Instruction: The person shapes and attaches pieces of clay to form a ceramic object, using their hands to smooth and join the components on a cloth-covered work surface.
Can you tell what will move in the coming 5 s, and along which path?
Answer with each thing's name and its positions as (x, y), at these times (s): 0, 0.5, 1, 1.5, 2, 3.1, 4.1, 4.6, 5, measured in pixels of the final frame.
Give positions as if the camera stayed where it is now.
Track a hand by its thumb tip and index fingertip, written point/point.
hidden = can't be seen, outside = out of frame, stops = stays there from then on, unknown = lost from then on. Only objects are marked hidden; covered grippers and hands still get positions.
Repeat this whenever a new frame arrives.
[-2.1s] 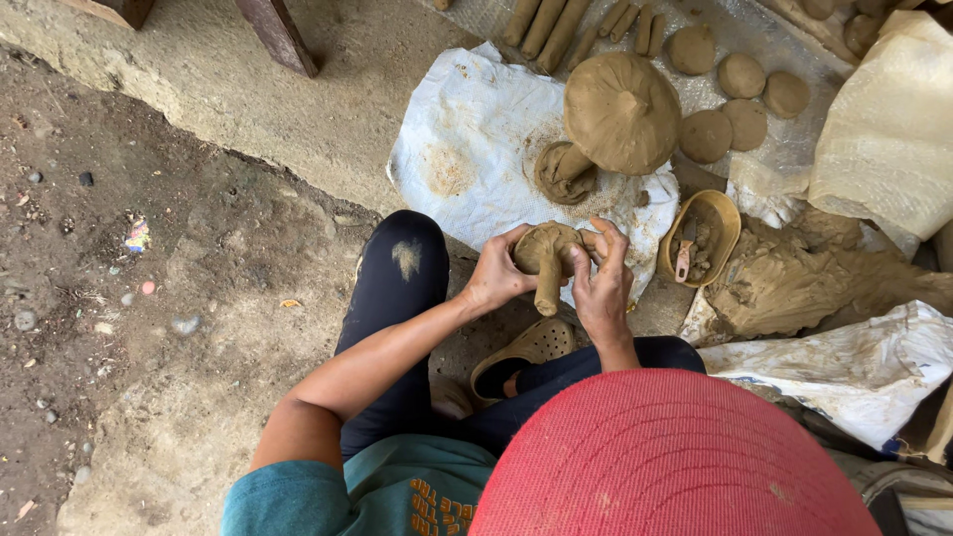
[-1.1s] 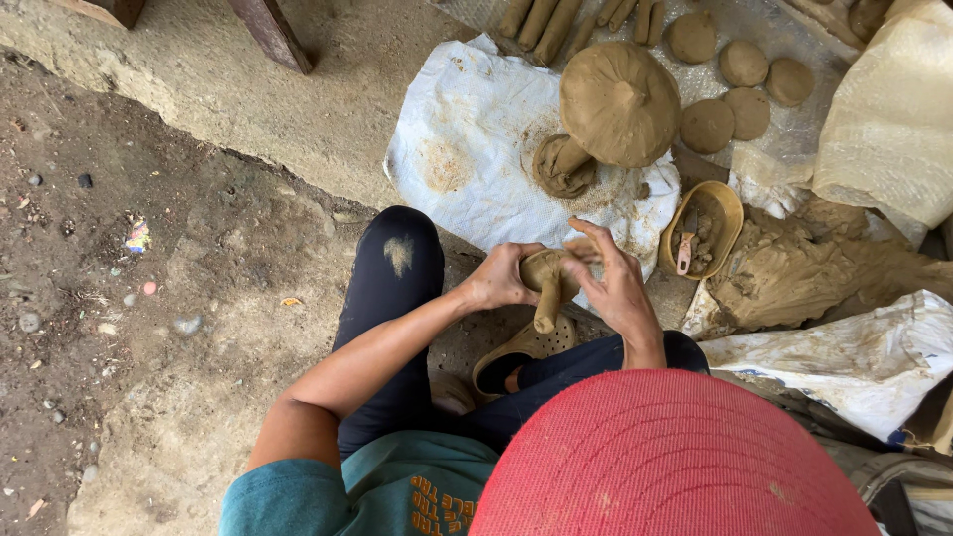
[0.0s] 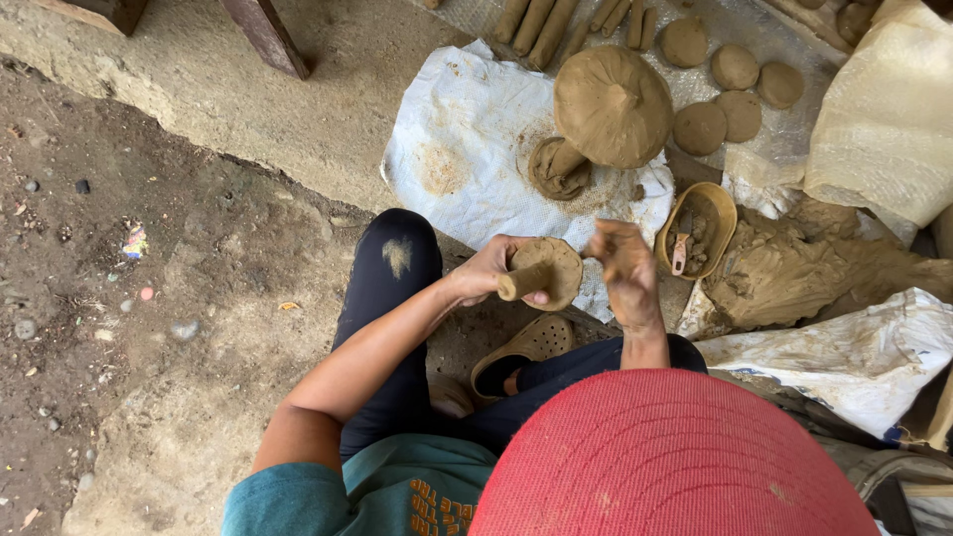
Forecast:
left hand: (539, 303)/(559, 262) (536, 303)/(558, 263) (536, 308)/(550, 262) (541, 312)/(551, 272) (536, 317)/(558, 280) (537, 292)/(553, 253) (539, 304)/(547, 264) (535, 317)/(550, 271) (535, 320)/(542, 288)
right hand: (602, 274)/(600, 234) (577, 296)/(574, 264) (550, 264)/(554, 246) (552, 265)/(554, 252) (584, 297)/(569, 236) (584, 259)/(586, 252) (550, 273)/(557, 230) (544, 284)/(538, 241) (559, 273)/(546, 239)

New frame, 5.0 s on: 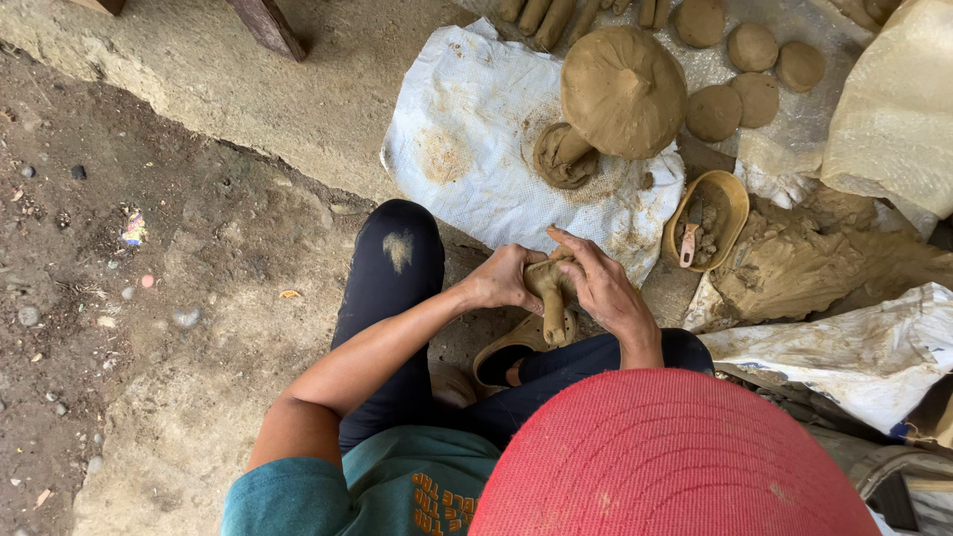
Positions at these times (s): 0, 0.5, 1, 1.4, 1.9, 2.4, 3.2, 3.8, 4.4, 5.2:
small clay mushroom: (551, 286) (538, 239) (538, 226) (531, 234) (519, 256) (514, 257) (526, 262) (539, 285) (529, 268) (528, 267)
left hand: (540, 314)/(547, 282) (544, 262)/(540, 218) (521, 231)/(500, 163) (543, 272)/(552, 233) (526, 274)/(526, 252) (531, 279)/(526, 261) (536, 282)/(528, 266) (548, 305)/(548, 275) (543, 286)/(538, 268) (547, 286)/(543, 256)
right hand: (566, 268)/(553, 233) (582, 263)/(573, 265) (531, 271)/(529, 252) (523, 269)/(535, 255) (711, 234)/(708, 229) (721, 254)/(725, 241) (517, 291)/(533, 253) (549, 292)/(554, 276) (527, 293)/(541, 256) (530, 282)/(543, 251)

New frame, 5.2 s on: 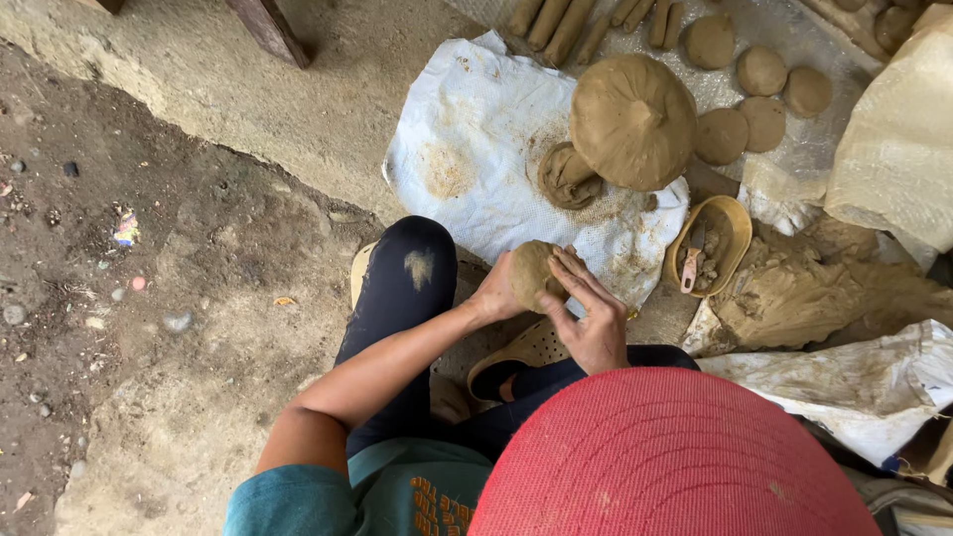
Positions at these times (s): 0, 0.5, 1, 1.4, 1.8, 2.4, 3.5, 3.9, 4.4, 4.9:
left hand: (556, 295)/(552, 264) (558, 291)/(557, 258) (558, 293)/(548, 275) (553, 289)/(548, 271) (556, 283)/(550, 270) (555, 303)/(559, 259) (556, 288)/(554, 261) (552, 288)/(547, 269) (551, 279)/(542, 260) (547, 272)/(535, 253)
right hand: (539, 292)/(554, 261) (545, 281)/(549, 261) (550, 289)/(552, 267) (539, 294)/(549, 266) (548, 282)/(547, 262) (550, 293)/(550, 282) (550, 283)/(549, 262) (540, 285)/(546, 261) (537, 277)/(540, 257) (532, 270)/(558, 253)

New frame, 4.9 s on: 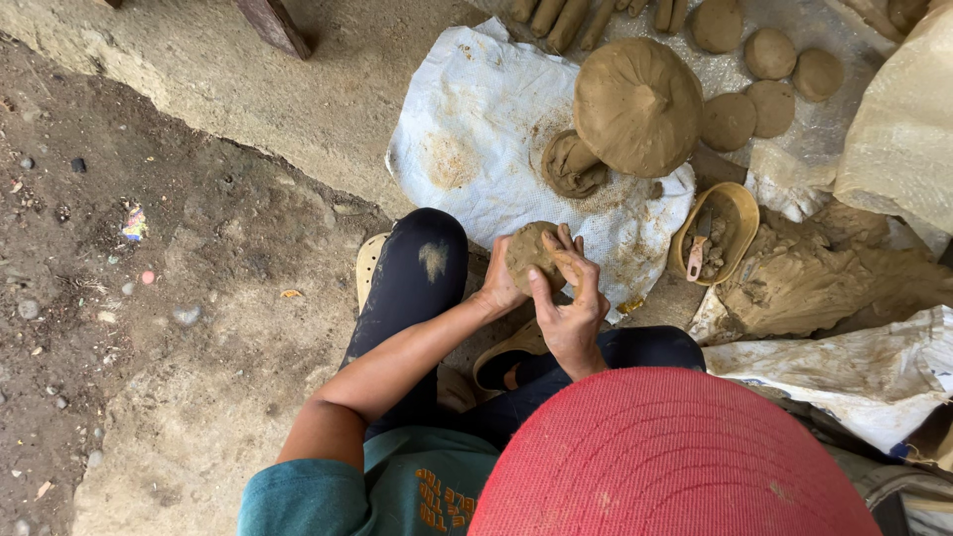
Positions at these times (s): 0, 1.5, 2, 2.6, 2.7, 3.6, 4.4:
small clay mushroom: (536, 259) (543, 262) (547, 263) (545, 262) (542, 261) (545, 279) (545, 286)
left hand: (550, 268)/(537, 249) (548, 273)/(539, 249) (549, 276)/(534, 236) (548, 266)/(546, 245) (550, 263)/(547, 243) (554, 309)/(556, 255) (555, 323)/(567, 280)
right hand: (534, 267)/(560, 250) (528, 275)/(567, 253) (527, 268)/(570, 247) (532, 260)/(573, 244) (541, 258)/(570, 247) (537, 302)/(552, 241) (541, 316)/(550, 290)

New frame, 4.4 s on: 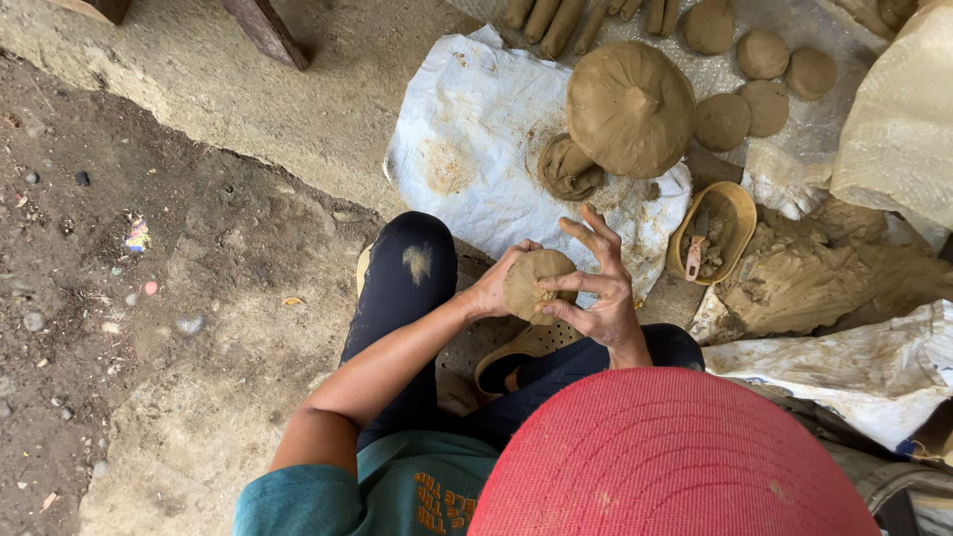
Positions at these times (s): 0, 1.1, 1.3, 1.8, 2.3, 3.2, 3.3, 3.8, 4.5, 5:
small clay mushroom: (541, 286) (536, 275) (537, 278) (529, 272) (507, 235) (514, 237) (518, 238) (528, 255) (536, 273) (542, 269)
left hand: (552, 322)/(564, 280) (558, 301)/(555, 265) (555, 304)/(556, 267) (546, 287)/(557, 251) (532, 240)/(539, 226) (539, 245)/(548, 235) (541, 249)/(547, 238) (552, 265)/(554, 243) (553, 297)/(556, 258) (551, 305)/(555, 258)
right hand: (536, 315)/(545, 289) (535, 296)/(540, 275) (537, 299)/(541, 275) (589, 280)/(557, 245) (507, 293)/(553, 239) (499, 288)/(563, 237) (499, 279)/(564, 223) (542, 291)/(564, 240) (539, 285)/(544, 269) (546, 272)/(547, 257)

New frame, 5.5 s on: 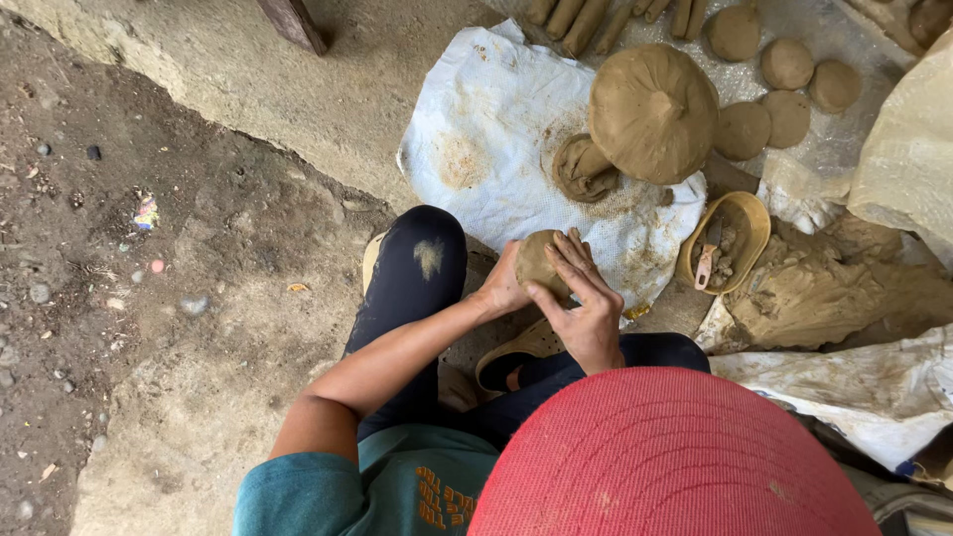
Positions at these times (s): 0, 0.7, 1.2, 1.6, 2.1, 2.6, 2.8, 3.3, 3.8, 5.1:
small clay mushroom: (545, 265) (546, 260) (546, 262) (546, 262) (555, 274) (556, 278) (555, 281) (535, 256) (555, 264) (549, 263)
left hand: (556, 283)/(550, 262) (555, 268)/(547, 255) (558, 271)/(547, 254) (562, 268)/(552, 250) (568, 275)/(561, 254) (561, 263)/(561, 258) (565, 272)/(564, 263) (561, 280)/(565, 247) (567, 290)/(562, 240) (567, 288)/(575, 247)
right hand: (534, 281)/(552, 248) (553, 264)/(569, 240) (556, 262)/(576, 243) (553, 264)/(571, 252) (539, 267)/(593, 215) (546, 275)/(601, 213) (597, 247)/(615, 215) (616, 272)/(571, 247) (586, 259)/(592, 234) (628, 253)/(603, 238)

